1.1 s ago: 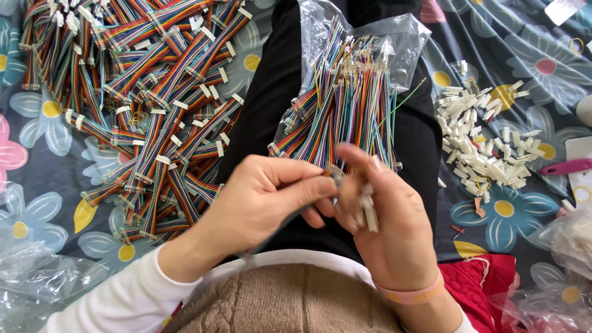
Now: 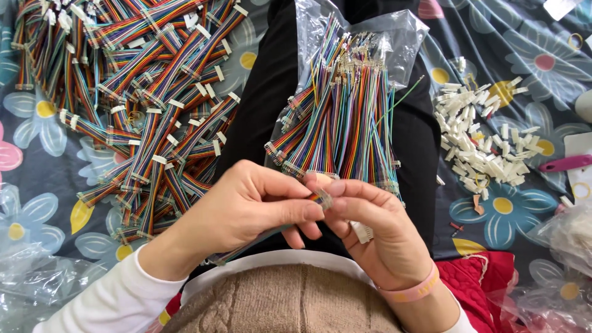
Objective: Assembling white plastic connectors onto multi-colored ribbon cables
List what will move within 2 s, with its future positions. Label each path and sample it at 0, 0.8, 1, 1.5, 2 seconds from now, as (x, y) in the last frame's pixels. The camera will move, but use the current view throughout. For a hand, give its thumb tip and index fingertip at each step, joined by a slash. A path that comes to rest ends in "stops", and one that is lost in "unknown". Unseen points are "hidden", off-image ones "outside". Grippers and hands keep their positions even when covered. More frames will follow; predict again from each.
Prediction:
multi-colored ribbon cable: (273, 231) (316, 209) (315, 210) (261, 241) (254, 238)
small white plastic connector: hidden hidden hidden (318, 215) (326, 225)
handful of white plastic connectors: (363, 231) (365, 239) (365, 241) (364, 246) (362, 250)
left hand: (314, 212)/(323, 216) (313, 222)/(323, 225) (310, 224)/(322, 224) (308, 241)/(311, 252) (301, 239)/(298, 254)
right hand: (342, 207)/(328, 192) (337, 214)/(316, 186) (335, 223)/(325, 206) (329, 231)/(314, 217) (337, 229)/(320, 222)

